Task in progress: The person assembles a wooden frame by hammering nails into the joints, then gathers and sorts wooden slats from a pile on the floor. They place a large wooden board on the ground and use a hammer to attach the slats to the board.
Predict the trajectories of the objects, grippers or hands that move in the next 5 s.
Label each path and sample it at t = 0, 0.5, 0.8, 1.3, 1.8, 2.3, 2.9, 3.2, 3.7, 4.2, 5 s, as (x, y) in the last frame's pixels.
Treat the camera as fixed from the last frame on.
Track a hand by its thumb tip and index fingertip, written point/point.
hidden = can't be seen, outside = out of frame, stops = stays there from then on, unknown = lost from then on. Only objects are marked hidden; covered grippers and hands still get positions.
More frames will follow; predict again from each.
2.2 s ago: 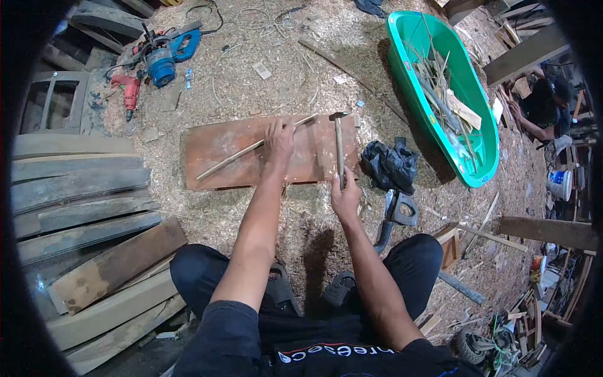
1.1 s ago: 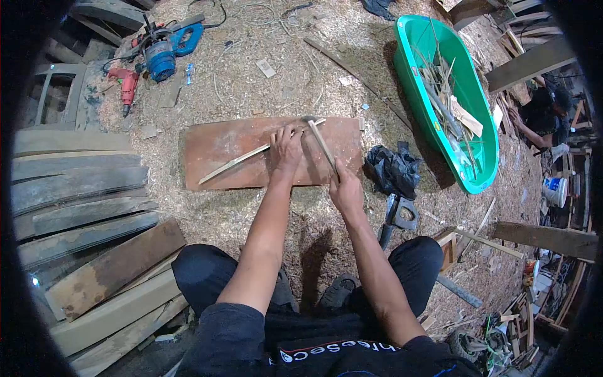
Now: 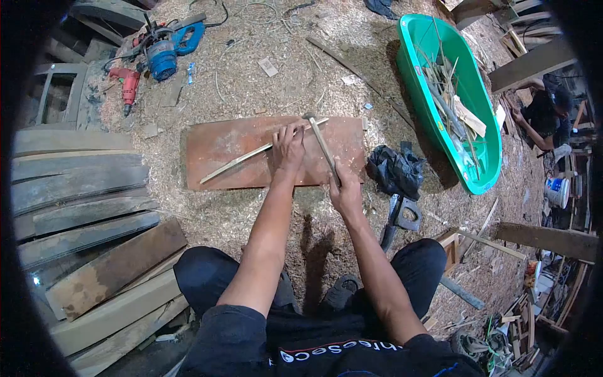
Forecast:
wooden-handled hammer: (322, 144) (346, 143) (348, 135) (348, 118) (354, 116) (352, 118) (337, 127) (343, 122) (345, 126) (343, 132) (338, 129)
thin pale wooden slat: (263, 148) (263, 133) (265, 129) stops
left hand: (303, 134)/(303, 128) (303, 118)/(304, 110) (310, 114)/(302, 104) (308, 117)/(302, 111) (308, 118)/(301, 113) (308, 118)/(301, 113) (308, 117)/(301, 110) (309, 117)/(301, 110) stops
right hand: (332, 174)/(336, 160) (343, 174)/(351, 163) (343, 165)/(351, 153) (347, 151)/(353, 141) (352, 152)/(357, 140) (353, 153)/(359, 141) (346, 154)/(350, 142) (350, 152)/(353, 140) (351, 156)/(355, 143) (347, 163)/(352, 150) (346, 158)/(351, 145)

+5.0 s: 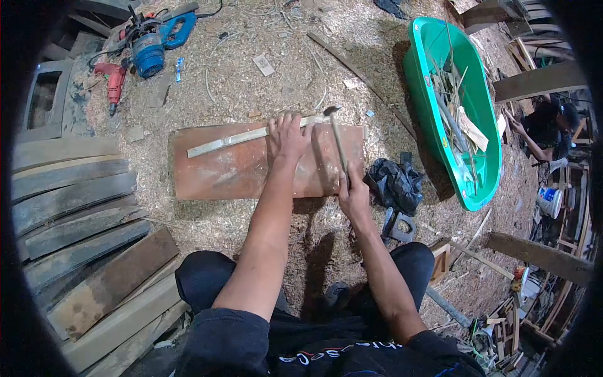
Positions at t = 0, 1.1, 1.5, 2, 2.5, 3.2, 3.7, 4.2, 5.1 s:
wooden-handled hammer: (338, 142) (344, 136) (354, 151) (335, 166) (327, 154) (323, 148) (325, 142) (324, 141) (321, 138)
thin pale wooden slat: (258, 133) (259, 131) (258, 132) (248, 164) (248, 164) (248, 157) stops
left hand: (312, 124)/(298, 117) (310, 123)/(298, 116) (311, 125)/(303, 112) (291, 146)/(288, 131) (291, 148)/(288, 133) (294, 134)/(289, 124) stops
right hand: (345, 174)/(352, 160) (346, 172)/(353, 157) (347, 175)/(354, 166) (334, 197)/(338, 187) (328, 195)/(336, 179) (327, 180)/(332, 168) (328, 179)/(334, 166) (328, 175)/(335, 159) (325, 176)/(332, 160)

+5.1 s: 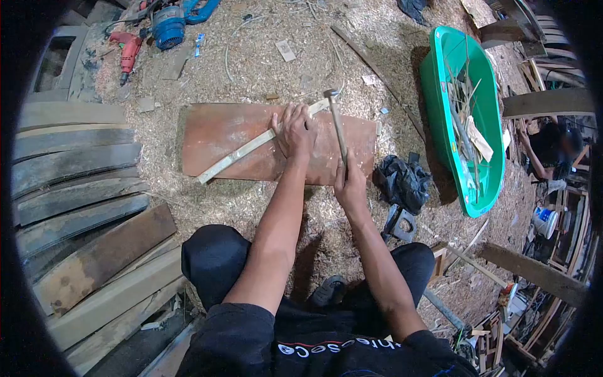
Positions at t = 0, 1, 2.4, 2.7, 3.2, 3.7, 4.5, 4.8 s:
wooden-handled hammer: (339, 127) (334, 128) (376, 138) (427, 143) (460, 156) (413, 149) (374, 164) (337, 182)
thin pale wooden slat: (263, 139) (263, 140) (295, 138) (318, 170) (346, 211) (289, 202) (273, 132) (254, 123)
left hand: (308, 119)/(305, 107) (308, 120)/(305, 105) (319, 101)/(316, 113) (340, 140)/(343, 155) (383, 199)/(383, 180) (352, 198)/(348, 177) (290, 136)/(286, 126) (276, 139)/(260, 123)
right hand: (340, 164)/(347, 150) (342, 159)/(346, 149) (370, 165)/(370, 173) (393, 180)/(382, 186) (417, 205)/(431, 185) (381, 194)/(387, 189) (361, 183)/(357, 193) (339, 213)/(342, 214)

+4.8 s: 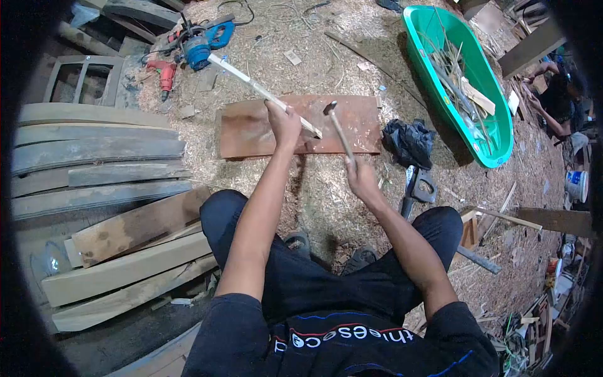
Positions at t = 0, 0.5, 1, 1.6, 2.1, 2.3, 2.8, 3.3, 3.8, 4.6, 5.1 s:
wooden-handled hammer: (341, 135) (339, 153) (338, 149) (357, 116) (375, 91) (357, 88) (357, 84) (351, 104) (347, 112) stops
thin pale wooden slat: (270, 98) (271, 95) (270, 96) (287, 110) (303, 96) (296, 99) (290, 103) (290, 105) (290, 112) (289, 119) (290, 123)
left hand: (288, 108)/(275, 98) (289, 105)/(276, 98) (288, 106)/(276, 99) (295, 104)/(285, 105) (316, 97)/(316, 99) (309, 103)/(299, 97) (325, 97)/(318, 89) (328, 93)/(323, 89) (325, 95)/(320, 87) (325, 97)/(322, 94) (325, 100)/(322, 96)
right hand: (347, 159)/(352, 165) (345, 179)/(352, 180) (345, 175)/(352, 177) (344, 129)/(346, 139) (352, 92)/(357, 96) (338, 91)/(344, 93) (351, 100)/(354, 97) (351, 128)/(357, 115) (345, 135)/(353, 122) stops

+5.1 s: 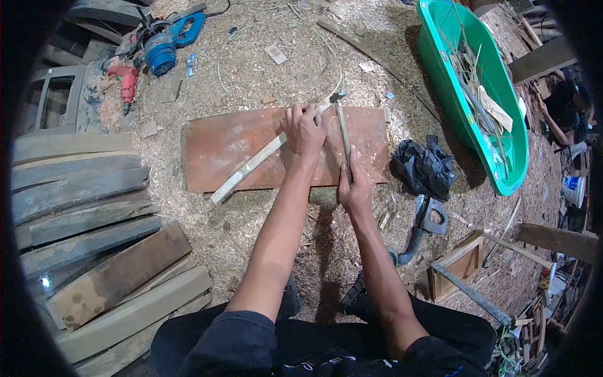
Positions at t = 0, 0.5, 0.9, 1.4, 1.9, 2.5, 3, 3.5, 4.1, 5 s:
wooden-handled hammer: (345, 134) (342, 132) (346, 130) (342, 130) (342, 129) (345, 126) (346, 132) (351, 124) (351, 131) (370, 101)
left hand: (319, 114)/(315, 109) (319, 115)/(316, 108) (319, 114)/(315, 111) (318, 114)/(315, 110) (319, 115)/(315, 111) (316, 116)/(315, 111) (318, 114)/(314, 108) (320, 114)/(316, 108) (312, 105)/(308, 111) (327, 128)/(325, 121)
right hand: (345, 169)/(353, 147) (346, 168)/(352, 145) (350, 164)/(356, 139) (347, 164)/(353, 143) (346, 168)/(351, 143) (346, 165)/(353, 141) (346, 165)/(353, 147) (348, 151)/(355, 148) (346, 153)/(347, 158) (352, 128)/(363, 130)

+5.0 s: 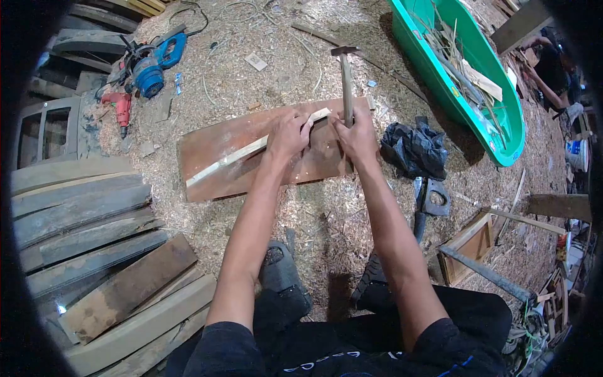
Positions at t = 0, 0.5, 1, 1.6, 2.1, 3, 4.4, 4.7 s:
wooden-handled hammer: (347, 90) (322, 93) (317, 91) (321, 106) (324, 132) (321, 131) (329, 118) (327, 104)
thin pale wooden slat: (258, 145) (247, 126) (248, 120) (226, 89) (230, 84) (227, 87) (234, 124) (239, 129)
left hand: (309, 123)/(308, 116) (301, 121)/(297, 112) (245, 111)/(227, 121) (188, 91)/(222, 88) (193, 84)/(228, 77) (191, 87)/(221, 77) (195, 140)/(219, 129) (199, 142)/(223, 132)
right hand: (333, 118)/(345, 119) (322, 120)/(327, 115) (326, 119)/(327, 115) (318, 135)/(322, 131) (323, 161)/(329, 143) (326, 154)/(331, 137) (321, 123)/(327, 119) (317, 93)/(319, 98)

